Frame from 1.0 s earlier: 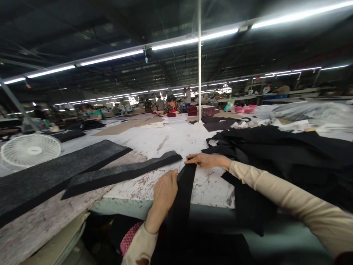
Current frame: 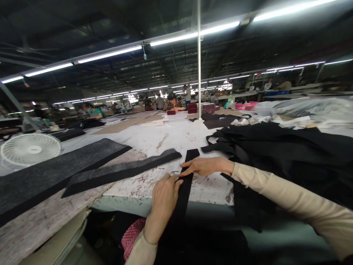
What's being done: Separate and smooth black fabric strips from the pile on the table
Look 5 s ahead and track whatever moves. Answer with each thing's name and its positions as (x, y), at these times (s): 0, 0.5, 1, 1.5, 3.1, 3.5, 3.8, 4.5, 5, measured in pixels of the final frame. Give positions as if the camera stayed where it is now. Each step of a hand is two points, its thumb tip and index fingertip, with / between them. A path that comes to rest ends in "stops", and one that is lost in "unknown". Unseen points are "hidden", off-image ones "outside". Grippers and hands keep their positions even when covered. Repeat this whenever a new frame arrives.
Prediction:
black fabric strip: (184, 193) (186, 182) (186, 180) (183, 179) (189, 162) (189, 163) (189, 163) (189, 162) (186, 163)
left hand: (177, 181)/(178, 179) (178, 177)/(180, 175) (178, 178)/(181, 181) (172, 189)/(176, 187) (174, 184)/(176, 187) (170, 190)/(171, 189) (170, 193)/(173, 193) (164, 194)/(168, 195) (162, 196)/(165, 197)
right hand: (198, 170)/(178, 176) (199, 158)/(183, 161) (199, 162)/(183, 166) (196, 167)/(177, 174) (192, 176)/(174, 179) (194, 175)/(173, 178) (195, 178)/(173, 185) (196, 176)/(172, 186) (189, 185)/(167, 192)

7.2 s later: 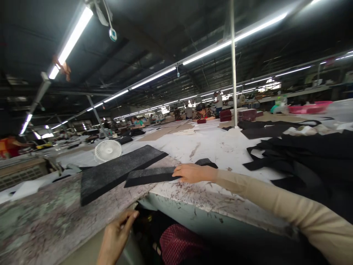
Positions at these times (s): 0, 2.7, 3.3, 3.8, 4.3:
black fabric strip: (168, 174) (180, 225) (178, 232) (210, 238) (212, 217)
left hand: (138, 216)/(138, 221) (169, 201)/(180, 194) unknown
right hand: (180, 182)/(173, 179) (201, 233)/(188, 234) (242, 216)/(225, 200) (234, 209)/(230, 201) (233, 189)/(231, 184)

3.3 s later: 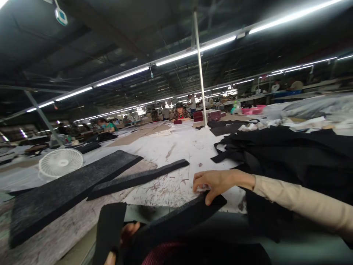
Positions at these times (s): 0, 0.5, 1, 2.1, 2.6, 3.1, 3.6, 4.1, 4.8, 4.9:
black fabric strip: (146, 239) (178, 235) (181, 214) (186, 198) (189, 206) (192, 211) (195, 211) (194, 212) (196, 217) (197, 218)
right hand: (208, 205)/(195, 194) (202, 200)/(199, 193) (202, 182)/(201, 178) (191, 175)/(183, 165) (191, 177)/(189, 180) (192, 179)/(195, 184) (194, 182)/(199, 185) (192, 187)/(196, 189) (196, 189)/(202, 190) (195, 190)/(204, 191)

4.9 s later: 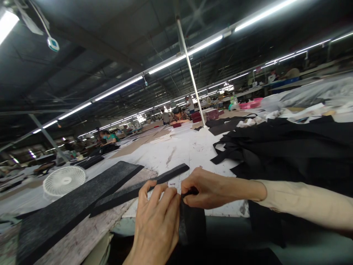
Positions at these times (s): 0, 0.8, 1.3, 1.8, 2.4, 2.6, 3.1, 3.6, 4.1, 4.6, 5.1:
black fabric strip: (192, 230) (176, 216) (173, 204) (172, 205) (181, 209) (181, 209) (173, 207) (170, 204) (171, 204) (171, 206) (181, 209)
left hand: (175, 200)/(183, 197) (180, 186)/(177, 188) (187, 182)/(188, 183) (191, 181)/(195, 179) (191, 181)/(195, 179) (192, 179)/(194, 178) (190, 180)/(196, 182) (192, 175)/(197, 176) (191, 170)/(196, 171) (194, 174)/(199, 175) (190, 180)/(193, 179)
right hand: (190, 199)/(198, 199) (185, 181)/(184, 181) (198, 168)/(193, 168) (202, 171)/(198, 172) (202, 173)/(201, 175) (201, 171)/(201, 174) (201, 174)/(201, 174) (201, 164)/(192, 166) (203, 155)/(194, 155) (208, 165)/(197, 163) (208, 169)/(201, 171)

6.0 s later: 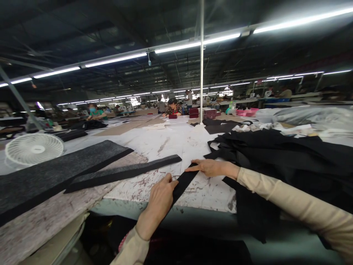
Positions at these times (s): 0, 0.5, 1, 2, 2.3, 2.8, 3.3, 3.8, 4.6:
black fabric strip: (174, 195) (184, 195) (182, 196) (186, 196) (188, 194) (187, 188) (187, 189) (188, 186) (188, 185)
left hand: (171, 185)/(179, 185) (184, 172)/(189, 174) (179, 180)/(181, 175) (177, 191)/(180, 192) (177, 194)/(181, 195) (184, 171)/(187, 175) (181, 179)/(182, 179) (182, 181)/(184, 186) (177, 194)/(180, 197)
right hand: (204, 168)/(187, 171) (201, 153)/(192, 153) (204, 162)/(190, 164) (204, 171)/(183, 173) (207, 174)/(184, 180) (196, 161)/(184, 161) (196, 166)/(185, 165) (202, 168)/(185, 172) (201, 177)/(182, 182)

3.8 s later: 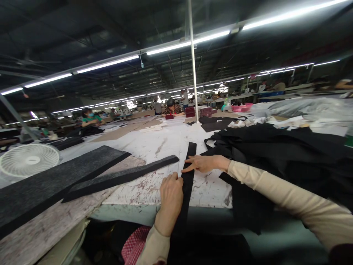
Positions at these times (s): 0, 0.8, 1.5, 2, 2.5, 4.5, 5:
black fabric strip: (186, 185) (186, 184) (188, 168) (187, 167) (187, 168) (191, 172) hidden
left hand: (179, 181)/(182, 185) (175, 194)/(178, 197) (176, 174)/(178, 179) (174, 186)/(178, 189) (172, 189)/(173, 190) (174, 200)/(171, 200) unknown
right hand: (199, 166)/(182, 172) (198, 175)/(179, 181) (188, 171)/(177, 172) (195, 172)/(178, 176) (195, 179)/(173, 185) (180, 198)/(160, 194) (206, 234)/(188, 243)

